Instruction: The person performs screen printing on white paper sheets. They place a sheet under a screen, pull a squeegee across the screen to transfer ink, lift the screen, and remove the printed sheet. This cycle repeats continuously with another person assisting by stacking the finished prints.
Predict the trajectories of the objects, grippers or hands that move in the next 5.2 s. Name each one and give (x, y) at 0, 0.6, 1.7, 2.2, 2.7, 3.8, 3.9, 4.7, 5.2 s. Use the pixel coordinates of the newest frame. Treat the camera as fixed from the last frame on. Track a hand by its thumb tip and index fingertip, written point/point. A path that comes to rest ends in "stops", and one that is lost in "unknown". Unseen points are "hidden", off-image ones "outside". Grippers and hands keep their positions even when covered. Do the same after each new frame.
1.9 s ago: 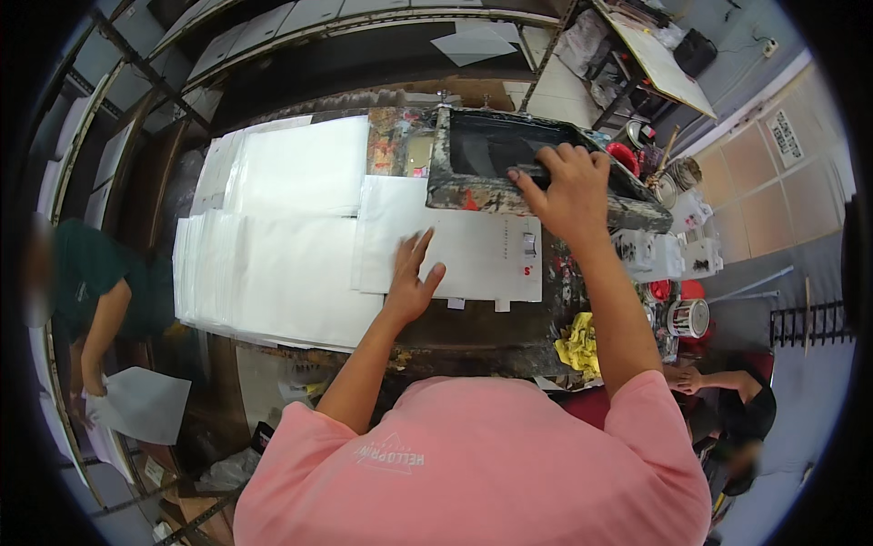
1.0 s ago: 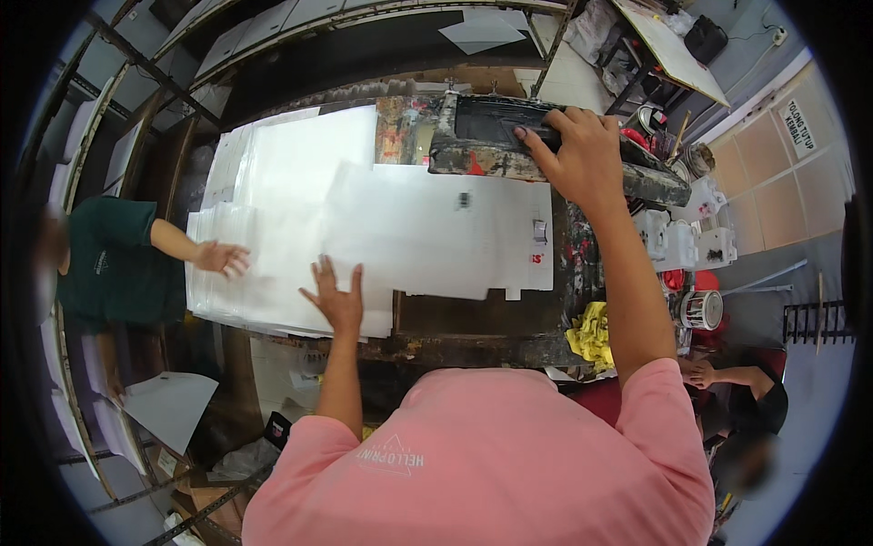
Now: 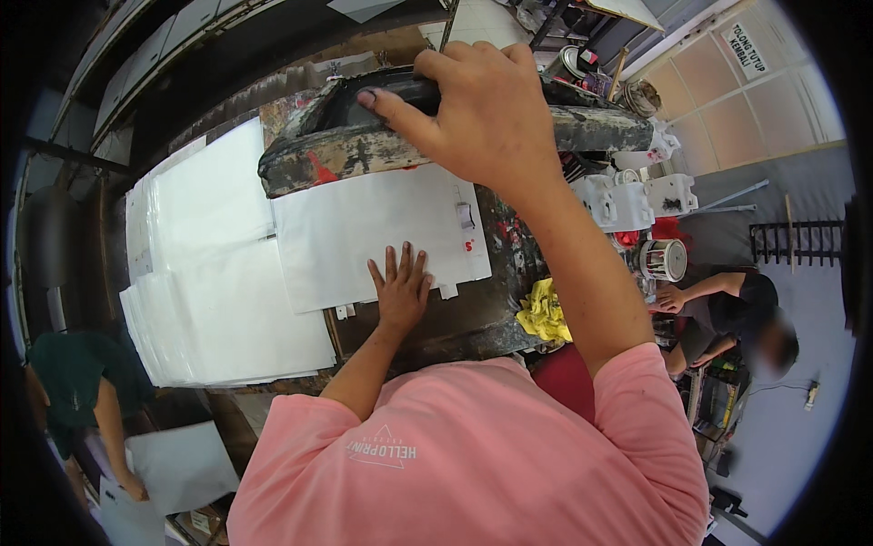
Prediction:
ink-stained screen printing frame: (443, 126) (446, 132) (455, 137) (446, 134) (433, 130) (436, 186) (436, 183) (420, 154) (424, 124)
black squeegee: (416, 98) (432, 113) (427, 113) (419, 106) (427, 98) (419, 166) (421, 159) (440, 158) (428, 104)
white sheet: (382, 239) (372, 242) (379, 243) (380, 241) (374, 235) (317, 243) (317, 243) (369, 245) (350, 246)
left hand: (429, 279)/(421, 252) (416, 270)/(410, 246) (427, 250)/(428, 231) (429, 275)/(425, 249) (433, 275)/(419, 247) (344, 296)/(377, 303) (344, 294)/(379, 300) (364, 304)/(320, 284) (316, 282)/(284, 269)
right hand: (374, 109)/(429, 81) (393, 123)/(441, 101) (389, 124)/(437, 90) (378, 119)/(428, 90) (383, 107)/(431, 78) (420, 176)/(412, 159) (422, 173)/(414, 154) (403, 168)/(442, 142) (387, 111)/(438, 93)

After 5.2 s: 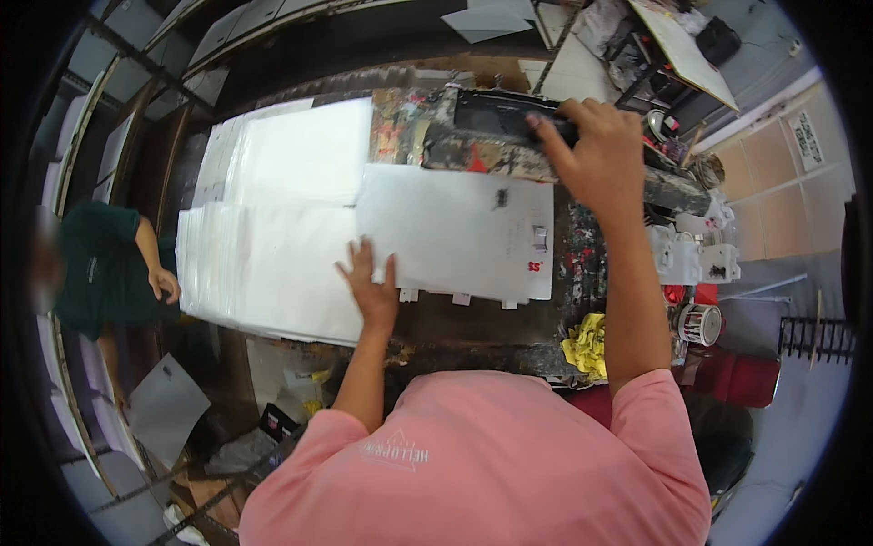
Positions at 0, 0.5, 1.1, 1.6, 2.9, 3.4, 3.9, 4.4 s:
ink-stained screen printing frame: (552, 143) (563, 166) (567, 161) (561, 166) (524, 203) (519, 206) (526, 195) (547, 161)
black squeegee: (559, 128) (555, 152) (548, 135) (550, 150) (523, 245) (509, 252) (521, 245) (561, 165)
white sheet: (443, 232) (163, 382) stops
white sheet: hidden (478, 239) (453, 248) (460, 243) (399, 226) (399, 226) (399, 226) (453, 238)
left hand: (393, 258)/(366, 237) (476, 284)/(475, 254) (511, 280)/(509, 255) (522, 274)/(518, 249) (409, 275)/(447, 286) (408, 283)/(432, 308) (418, 284)/(443, 291) (427, 279)/(395, 254)
right hand: (530, 123)/(566, 123) (530, 149)/(562, 141) (518, 131)/(556, 123) (520, 152)/(555, 144) (526, 257)/(521, 232) (504, 267)/(499, 243) (519, 261)/(518, 242) (535, 165)/(564, 156)

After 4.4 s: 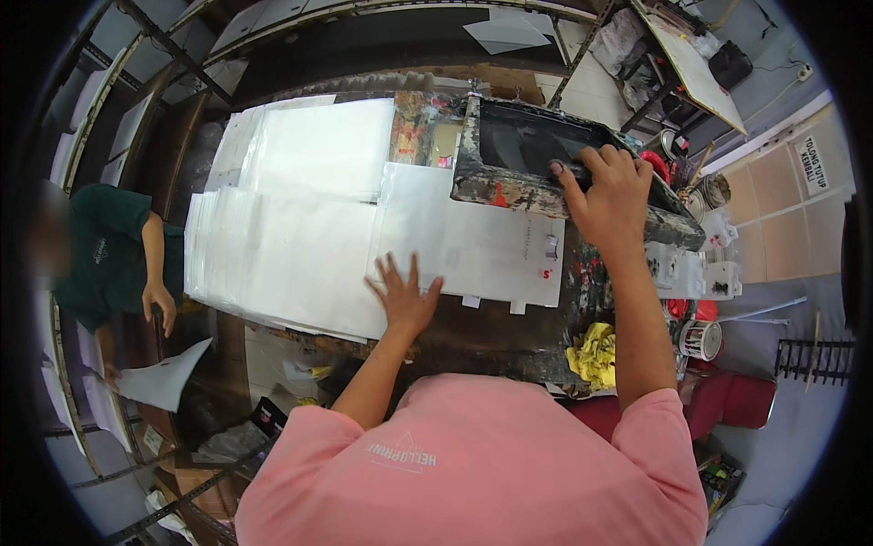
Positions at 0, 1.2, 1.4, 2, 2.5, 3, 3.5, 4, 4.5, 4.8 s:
ink-stained screen printing frame: (566, 167) (581, 166) (588, 166) (587, 174) (586, 170) (580, 158) (567, 178) (538, 206) stops
black squeegee: (580, 172) (577, 147) (573, 146) (577, 156) (575, 147) (585, 129) (570, 181) (535, 198) (527, 156) (532, 265)
white sheet: (468, 239) (136, 274) stops
white sheet: hidden (481, 241) (472, 253) (478, 245) (470, 246) (472, 242) (417, 223) stops
left hand: (437, 279)/(407, 253) (521, 293)/(518, 263) (526, 293)/(519, 261) (522, 268)/(521, 246) (494, 290)/(498, 268) (502, 298)/(505, 274) (485, 273)/(485, 235) (423, 280)/(455, 294) (425, 294)/(453, 303) (429, 283)/(455, 293)
right hand: (555, 170)/(583, 163) (550, 142)/(583, 142) (547, 140)/(582, 139) (553, 152)/(583, 153) (553, 144)/(583, 141) (556, 124)/(585, 116) (544, 183)/(577, 168) (538, 210)/(532, 189) (525, 172)/(522, 154) (527, 278)/(524, 256)

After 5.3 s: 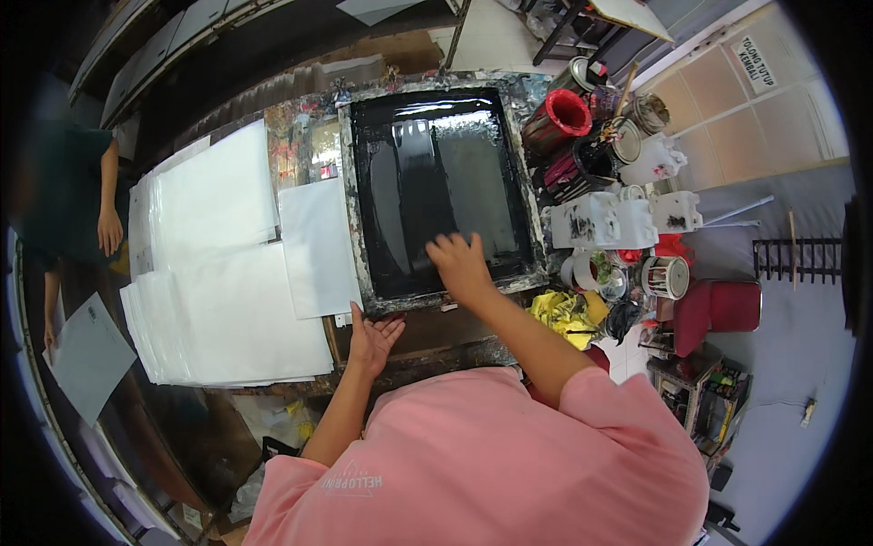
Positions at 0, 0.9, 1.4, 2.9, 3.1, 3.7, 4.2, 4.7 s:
ink-stained screen printing frame: (441, 191) (440, 170) (437, 138) (454, 153) (454, 162) (443, 191) (442, 191) (453, 174)
black squeegee: (443, 250) (448, 175) (437, 118) (435, 121) (438, 133) (448, 268) (425, 169) (444, 186)
white sheet: (316, 250) (316, 250) (382, 245) (92, 355) stops
white sheet: hidden hidden hidden hidden (386, 238) (321, 247) stops
left hand: (350, 302)/(380, 309) (340, 269)/(341, 241) (305, 281)/(298, 283) unknown
right hand: (443, 260)/(431, 247) (412, 186)/(459, 160) (391, 125)/(453, 106) (395, 131)/(447, 101) (402, 144)/(452, 116) (450, 276)/(438, 260) (429, 181)/(418, 165) (406, 202)/(453, 171)

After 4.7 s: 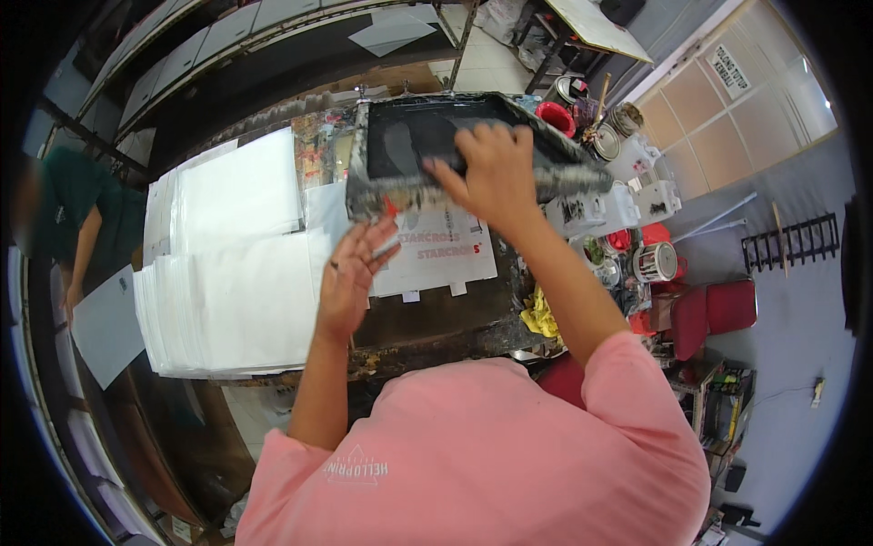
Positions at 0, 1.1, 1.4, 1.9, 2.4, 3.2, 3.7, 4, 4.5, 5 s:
ink-stained screen printing frame: (464, 153) (439, 124) (429, 136) (428, 132) (436, 136) (441, 145) (452, 143) (466, 143) (471, 138) (465, 132)
black squeegee: (457, 162) (464, 99) (473, 119) (472, 113) (476, 121) (471, 136) (456, 131) (450, 132) (442, 114) (430, 104)
white sheet: (402, 246) (242, 248) (83, 272) (83, 272) (83, 272) (83, 272) (83, 272) hidden hidden hidden
bunch of white sheets: (245, 300) (245, 300) (245, 300) (245, 300) (251, 307) (258, 308) (235, 312) (134, 334) (214, 271) (391, 238)
left hand: (346, 255)/(369, 222) (196, 270)/(179, 274) (253, 320)/(236, 318) (212, 307)/(180, 297) (212, 309)/(187, 302) (209, 307)/(197, 302) (179, 306)/(161, 296) (92, 314)/(81, 289) (153, 240)/(148, 206) (301, 246)/(289, 228)
right hand: (428, 173)/(463, 153) (436, 96)/(464, 91) (456, 113)/(479, 107) (457, 109)/(478, 107) (454, 121)/(476, 113) (445, 134)/(473, 131) (431, 135)/(462, 127) (425, 134)/(459, 124) (414, 115)/(447, 101) (405, 107)/(440, 92)

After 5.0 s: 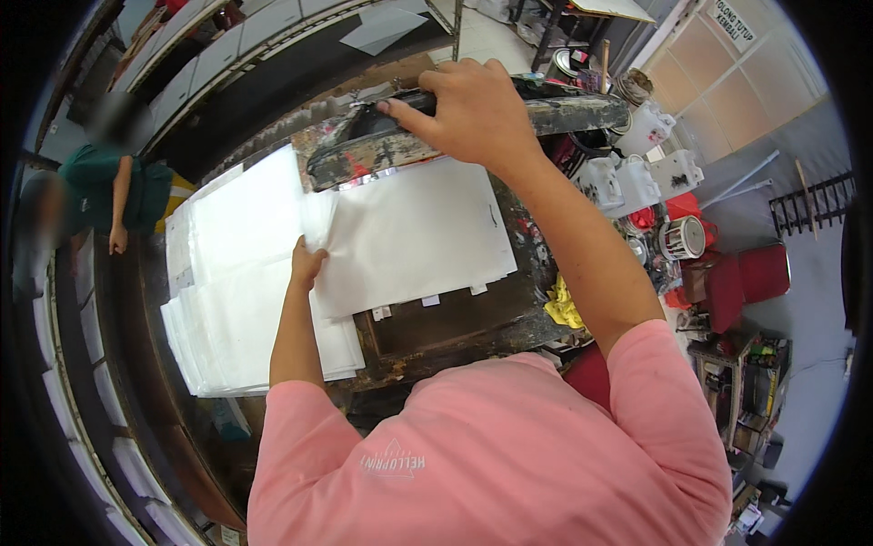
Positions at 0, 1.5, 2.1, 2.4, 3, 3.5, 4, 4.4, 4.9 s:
ink-stained screen printing frame: (461, 130) (459, 129) (460, 112) (457, 111) (457, 112) (461, 117) (464, 126) stops
left hand: (324, 251)/(311, 235) (399, 222)/(379, 185) (439, 195)/(431, 171) (426, 187)/(424, 169) (426, 168)/(427, 153) (424, 163)/(426, 149) (431, 175)/(430, 161) (499, 255)/(484, 206) (492, 260)/(477, 205)

